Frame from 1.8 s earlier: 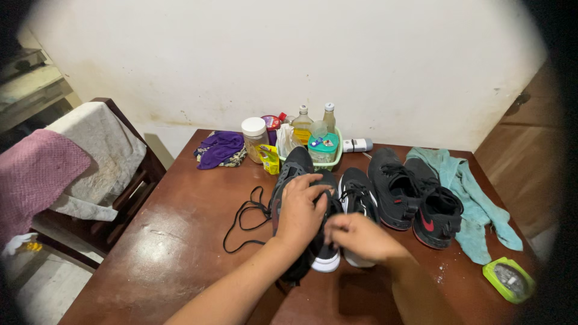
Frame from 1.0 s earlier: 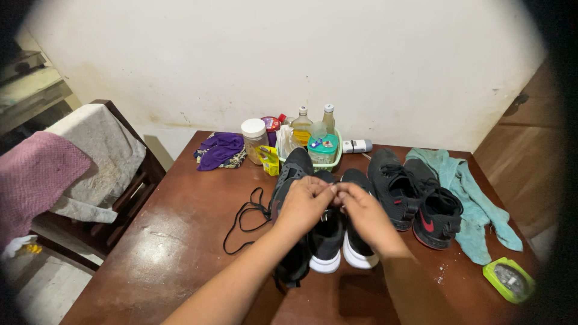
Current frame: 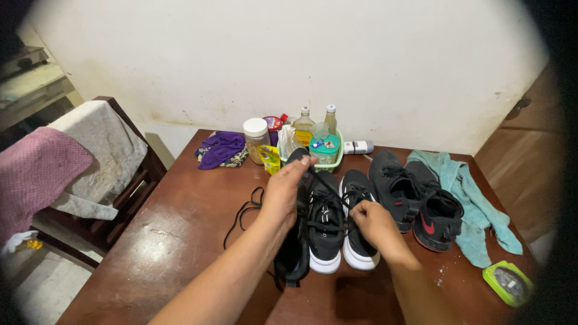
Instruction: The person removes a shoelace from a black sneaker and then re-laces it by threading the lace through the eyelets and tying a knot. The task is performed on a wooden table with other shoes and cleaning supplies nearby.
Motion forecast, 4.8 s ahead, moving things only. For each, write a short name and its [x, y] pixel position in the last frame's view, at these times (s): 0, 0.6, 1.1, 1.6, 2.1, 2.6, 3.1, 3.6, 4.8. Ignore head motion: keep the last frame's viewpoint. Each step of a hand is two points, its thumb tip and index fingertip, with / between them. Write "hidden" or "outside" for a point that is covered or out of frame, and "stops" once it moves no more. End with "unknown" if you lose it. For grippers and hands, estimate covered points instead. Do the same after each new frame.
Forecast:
black shoelace: [329, 190] [321, 196] [327, 198] [319, 194] [309, 197] [294, 206] [281, 211] [280, 213] [292, 224]
left hand: [306, 161]/[316, 161] [300, 171]/[307, 170] [328, 201]/[324, 193] [304, 195]/[315, 194] [308, 191]/[320, 189] [291, 234]/[277, 204] [289, 236]/[273, 212] [290, 235]/[275, 214] [288, 228]/[282, 221]
right hand: [352, 212]/[355, 212] [338, 187]/[334, 192] [335, 194]/[334, 201] [334, 188]/[335, 181] [308, 209]/[308, 207] [299, 201]/[301, 198] [285, 216]/[288, 210] [286, 217]/[287, 212] [298, 227]/[300, 224]

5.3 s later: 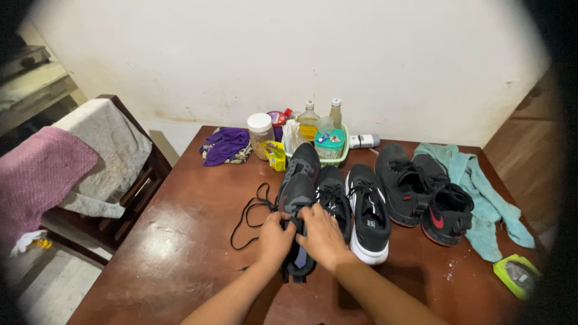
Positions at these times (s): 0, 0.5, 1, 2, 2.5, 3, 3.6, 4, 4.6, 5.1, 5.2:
black shoelace: [294, 219] [296, 216] [295, 217] [307, 217] [325, 204] [354, 192] [387, 192] [415, 201] [407, 204] [434, 209] [438, 209]
left hand: [292, 224]/[287, 218] [292, 223]/[286, 219] [290, 221]/[285, 219] [293, 225]/[270, 199] [294, 226]/[265, 200] [295, 227]/[264, 196] [295, 225]/[274, 197] [295, 226]/[272, 198] [296, 228]/[283, 200] stops
right hand: [300, 237]/[301, 217] [297, 179]/[287, 158] [300, 226]/[300, 218] [314, 219]/[317, 219] [353, 196]/[349, 201] [412, 179]/[406, 173] [484, 174]/[479, 170] [556, 170]/[539, 183] [546, 165]/[533, 171] outside outside

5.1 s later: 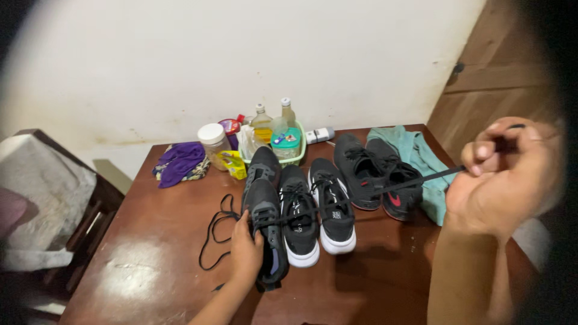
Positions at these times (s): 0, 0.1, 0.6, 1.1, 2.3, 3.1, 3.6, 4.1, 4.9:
black and grey sneaker with blue insole: [267, 234] [269, 234] [271, 232] [271, 231] [263, 243] [274, 232] [278, 230] stops
black shoelace: [379, 191] [382, 191] [340, 192] [310, 240] [271, 222] [282, 224] [286, 226] [294, 229] [294, 228]
left hand: [258, 232]/[245, 211] [260, 233]/[247, 212] [269, 232]/[269, 201] [266, 265]/[280, 243] [258, 219]/[263, 230] [275, 231]/[270, 230] [281, 232]/[278, 230] [288, 233]/[285, 230] [290, 231]/[286, 230]
right hand: [527, 140]/[515, 140] [546, 137]/[529, 141] [400, 175]/[388, 183] [332, 213]/[333, 214] [288, 215]/[284, 215] [281, 248]/[288, 229] [290, 237]/[294, 228] [300, 233]/[302, 230] [300, 235]/[301, 231]

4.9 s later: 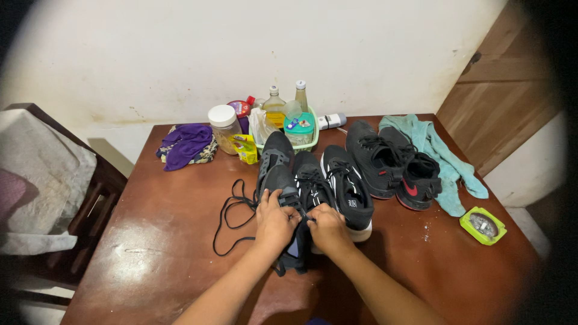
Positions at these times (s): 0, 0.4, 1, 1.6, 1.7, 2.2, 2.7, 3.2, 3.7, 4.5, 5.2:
black shoelace: [303, 216] [302, 215] [306, 212] [309, 207] [312, 205] [309, 194] [305, 190] [308, 190] [304, 195] [295, 215] [295, 216]
left hand: [299, 219]/[295, 218] [299, 217]/[296, 214] [300, 223]/[297, 213] [295, 231]/[289, 211] [292, 234]/[284, 213] [304, 207]/[302, 202] [300, 183]/[299, 180] [299, 209]/[292, 209] [310, 189]/[309, 190] [282, 223]/[264, 194] [279, 214]/[268, 187]
right hand: [309, 223]/[309, 218] [306, 218]/[309, 216] [314, 211]/[317, 211] [328, 189]/[326, 192] [331, 184]/[329, 187] [323, 180]/[318, 183] [309, 200]/[306, 203] [320, 177]/[313, 181] [300, 210]/[303, 213] [301, 209]/[304, 220] [300, 212]/[303, 223]

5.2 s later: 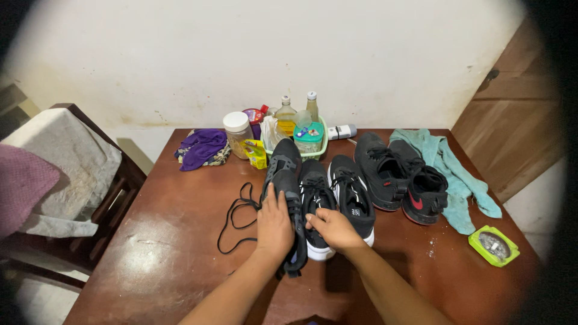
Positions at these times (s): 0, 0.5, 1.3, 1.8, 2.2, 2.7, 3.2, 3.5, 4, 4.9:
black shoelace: [303, 220] [309, 209] [305, 178] [281, 192] [282, 186] [279, 197] [267, 209] [266, 210] [271, 215] [274, 219]
left hand: [288, 217]/[278, 190] [286, 224]/[271, 193] [302, 186]/[299, 176] [277, 190]/[283, 187] [273, 185]/[281, 186] [282, 236]/[264, 218] [281, 234]/[265, 223] [281, 233]/[266, 223] [280, 230]/[269, 216] [275, 225]/[272, 223]
right hand: [308, 217]/[311, 229] [321, 200]/[314, 208] [316, 166]/[308, 177] [298, 185]/[298, 182] [277, 201]/[282, 199] [278, 210]/[282, 207] [274, 217]/[274, 210] [276, 218]/[276, 212] [280, 218]/[278, 212] [297, 200]/[287, 180]

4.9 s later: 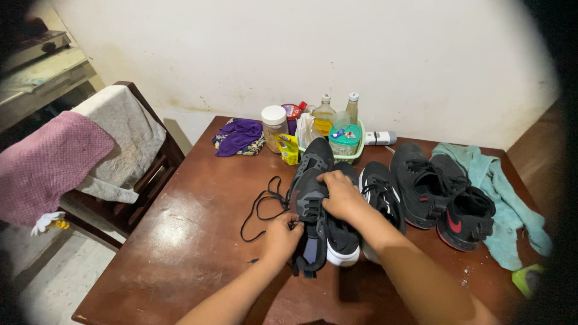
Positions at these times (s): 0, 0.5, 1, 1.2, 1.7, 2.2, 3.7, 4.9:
black shoelace: [303, 217] [301, 215] [301, 220] [301, 221] [311, 214] [321, 201] [317, 211] [332, 203]
right hand: [328, 202]/[320, 180] [316, 233]/[309, 215] [306, 225]/[308, 220] [307, 223]/[309, 222] [323, 218]/[323, 217] [343, 193]/[341, 197] [326, 216]/[330, 212] [347, 190]/[345, 193]

